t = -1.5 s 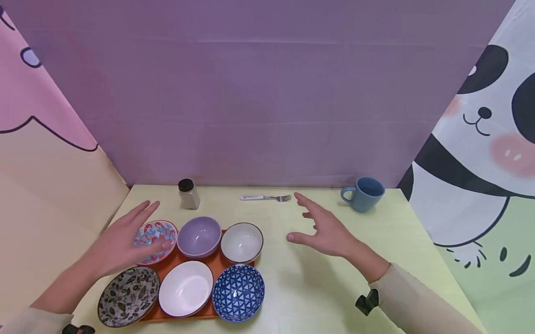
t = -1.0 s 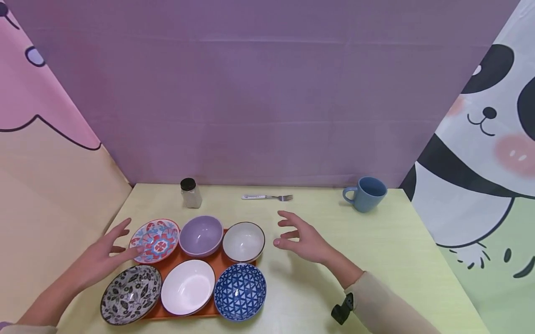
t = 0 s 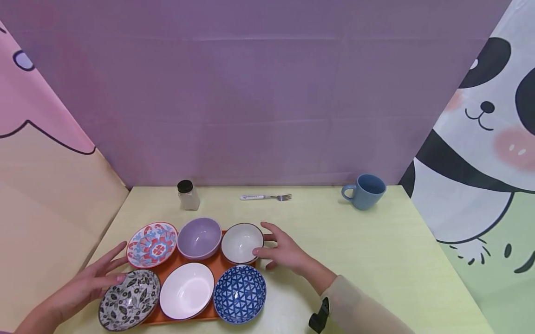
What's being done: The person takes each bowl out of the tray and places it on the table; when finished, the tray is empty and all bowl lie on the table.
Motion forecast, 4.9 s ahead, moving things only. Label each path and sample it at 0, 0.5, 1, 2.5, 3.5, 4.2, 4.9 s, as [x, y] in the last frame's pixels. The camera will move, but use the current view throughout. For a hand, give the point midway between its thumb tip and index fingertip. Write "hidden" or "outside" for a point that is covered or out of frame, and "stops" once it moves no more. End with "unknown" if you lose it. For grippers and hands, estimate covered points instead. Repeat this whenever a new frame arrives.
small white bowl with dark rim: [242, 244] [242, 244] [243, 243] [254, 236] [286, 231] [290, 231] [291, 231]
purple bowl: [200, 238] [200, 238] [200, 238] [209, 238] [213, 239] [221, 239] [221, 239]
red and blue floral bowl: [152, 245] [152, 245] [152, 245] [162, 247] [167, 245] [175, 246] [175, 245]
left hand: [121, 254] [122, 256] [121, 256] [130, 255] [134, 249] [138, 252] [130, 245]
right hand: [250, 235] [248, 237] [249, 236] [263, 229] [293, 228] [297, 230] [302, 226]

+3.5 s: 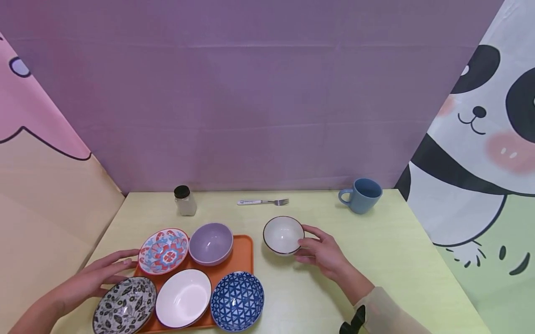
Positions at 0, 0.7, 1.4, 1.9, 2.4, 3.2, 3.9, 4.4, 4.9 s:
right hand: [291, 232] [295, 234] [299, 230] [276, 225] [239, 230] [227, 239] stops

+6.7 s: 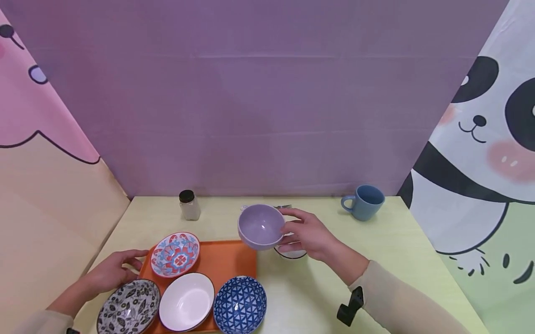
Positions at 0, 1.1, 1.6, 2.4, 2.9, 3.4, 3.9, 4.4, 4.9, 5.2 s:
purple bowl: [262, 227] [331, 227] [339, 233] [339, 239] stops
right hand: [271, 219] [339, 220] [345, 231] [345, 236] [345, 238] [343, 239] [339, 221] [289, 212] [238, 221] [219, 229]

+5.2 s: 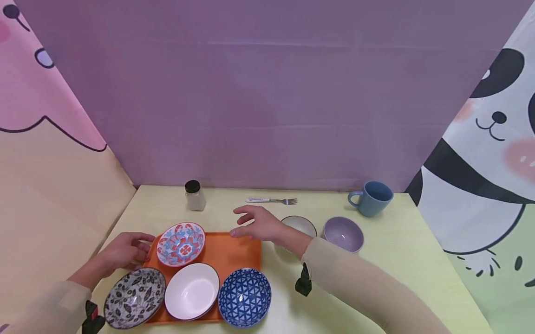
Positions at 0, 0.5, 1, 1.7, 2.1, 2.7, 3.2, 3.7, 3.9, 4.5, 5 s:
red and blue floral bowl: [181, 244] [181, 244] [181, 244] [180, 244] [181, 245] [183, 245] [186, 245] [193, 241] [197, 238] [206, 232] [232, 222]
right hand: [225, 221] [203, 229] [195, 233] [194, 236] [193, 237] [194, 237] [197, 232] [204, 230] [208, 226] [219, 221] [244, 213]

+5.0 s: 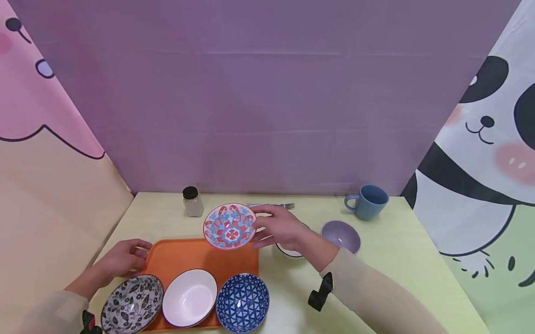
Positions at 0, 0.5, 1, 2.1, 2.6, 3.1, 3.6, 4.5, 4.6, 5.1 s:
red and blue floral bowl: [230, 226] [263, 220] [303, 216] [378, 224] [385, 236] [384, 241] stops
right hand: [241, 217] [274, 212] [312, 212] [383, 225] [388, 237] [388, 243] [390, 245] [392, 249] [389, 249] [395, 237]

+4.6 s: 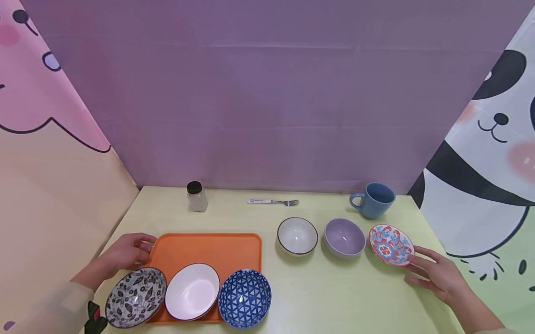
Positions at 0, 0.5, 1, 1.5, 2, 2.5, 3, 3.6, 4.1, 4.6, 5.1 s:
right hand: [394, 248] [400, 237] [365, 228] [320, 241] [291, 259] [268, 273] [257, 281] [252, 285] [253, 283] stops

